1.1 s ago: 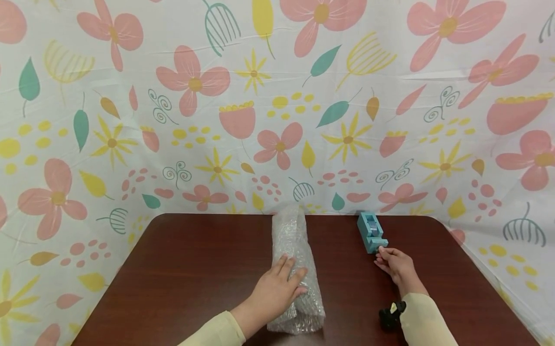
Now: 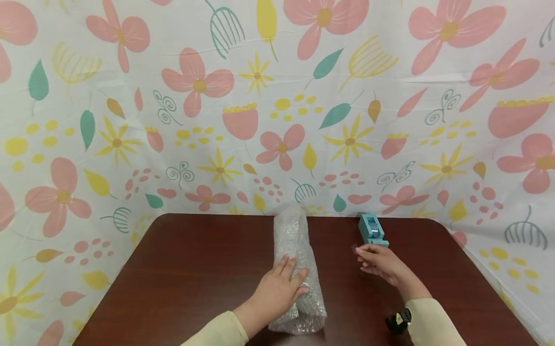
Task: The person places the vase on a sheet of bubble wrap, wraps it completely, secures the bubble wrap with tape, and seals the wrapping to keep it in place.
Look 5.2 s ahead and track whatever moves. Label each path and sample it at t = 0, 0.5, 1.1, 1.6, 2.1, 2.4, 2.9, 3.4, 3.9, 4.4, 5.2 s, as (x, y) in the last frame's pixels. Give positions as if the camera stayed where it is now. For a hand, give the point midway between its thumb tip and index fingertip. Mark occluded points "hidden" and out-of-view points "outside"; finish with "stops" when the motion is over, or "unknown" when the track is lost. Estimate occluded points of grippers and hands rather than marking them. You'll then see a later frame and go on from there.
piece of clear tape: (355, 249) (306, 239) (293, 236) (286, 240) (286, 242) (287, 242) (288, 243) (291, 245) stops
right hand: (363, 253) (317, 242) (301, 238) (297, 242) (301, 243) (299, 243) (299, 245) (306, 247) (314, 246) stops

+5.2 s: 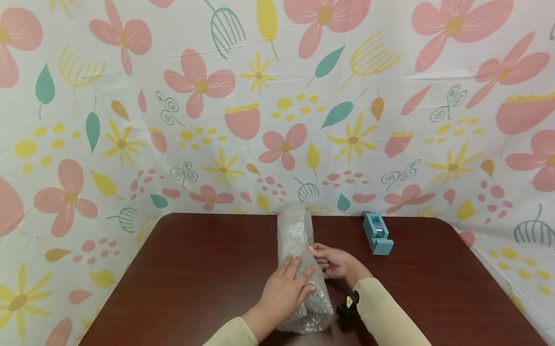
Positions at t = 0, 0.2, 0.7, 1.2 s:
right hand: (318, 249) (319, 250) (322, 264) unknown

